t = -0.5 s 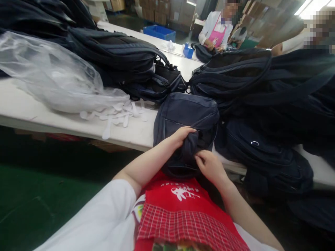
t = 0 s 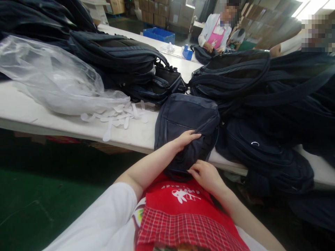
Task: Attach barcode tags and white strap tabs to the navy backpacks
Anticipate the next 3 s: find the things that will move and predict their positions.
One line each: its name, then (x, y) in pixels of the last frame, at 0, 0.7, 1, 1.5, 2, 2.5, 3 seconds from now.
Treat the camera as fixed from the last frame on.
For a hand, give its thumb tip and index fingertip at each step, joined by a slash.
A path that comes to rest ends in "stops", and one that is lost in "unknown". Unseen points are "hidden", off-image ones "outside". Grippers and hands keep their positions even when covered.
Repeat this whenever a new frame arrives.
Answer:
navy backpack: (187, 131) (189, 133) (188, 134) (186, 135) (184, 134) (212, 123) (215, 65)
left hand: (202, 136)/(201, 135) (205, 150)/(202, 142) (204, 148)/(201, 143) (204, 148)/(200, 144) (201, 143)/(198, 142) (171, 129)/(171, 128) (162, 141)/(163, 136)
right hand: (189, 170)/(189, 174) (205, 171)/(203, 173) (219, 158)/(216, 159) (220, 129)/(219, 130) (207, 132)/(203, 138) (237, 111)/(236, 111) (264, 17)/(274, 13)

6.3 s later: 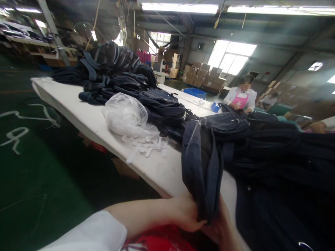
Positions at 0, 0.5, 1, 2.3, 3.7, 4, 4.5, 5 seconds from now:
navy backpack: (202, 167) (210, 169) (218, 170) (216, 174) (211, 173) (210, 171) (212, 173) (213, 174)
right hand: (212, 189)/(203, 188) (240, 219)/(248, 192) (228, 207)/(242, 193) (244, 209)/(237, 203) (233, 209)/(230, 208) (222, 210)/(218, 211) (217, 215)/(213, 216) (220, 222)/(215, 224)

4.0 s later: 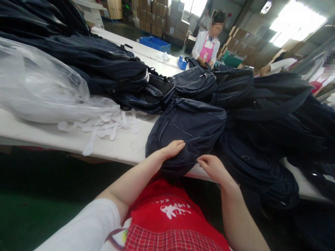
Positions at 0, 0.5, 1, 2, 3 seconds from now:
left hand: (185, 144)/(182, 149) (187, 148)/(185, 152) (188, 144)/(185, 146) (199, 160)/(197, 158) (187, 155)/(185, 156)
right hand: (198, 161)/(195, 163) (195, 166)/(192, 168) (198, 172)/(195, 175) (190, 181)/(186, 184) (186, 178)/(187, 170)

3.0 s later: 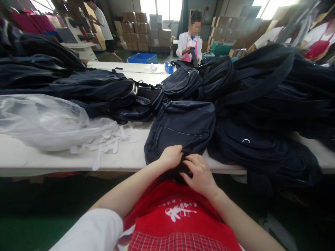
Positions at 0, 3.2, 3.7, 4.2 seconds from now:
small translucent plastic bag: hidden hidden (183, 168) (228, 148)
left hand: (182, 151)/(181, 153) (116, 147)/(100, 135) (174, 191)/(185, 186) (187, 171)/(183, 154)

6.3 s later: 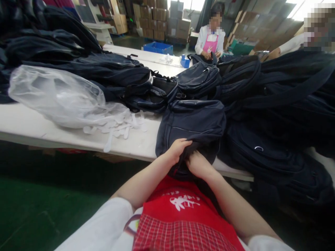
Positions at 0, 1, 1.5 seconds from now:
left hand: (194, 143)/(193, 144) (196, 150)/(195, 150) (197, 151)/(197, 154)
right hand: (185, 157)/(183, 155) (181, 172)/(178, 174) (202, 172)/(197, 172)

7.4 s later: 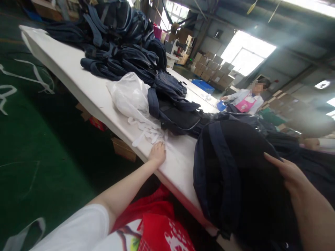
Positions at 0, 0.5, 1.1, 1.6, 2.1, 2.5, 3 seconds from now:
navy backpack: (243, 185) (230, 189) (212, 194) (197, 186) (193, 180) (187, 179) (183, 176)
left hand: (165, 151)/(165, 145) (208, 167)/(206, 146) (189, 165)/(189, 159) (196, 197)/(194, 185) (203, 208)/(198, 210) (188, 213)/(179, 208) (203, 201)/(194, 190)

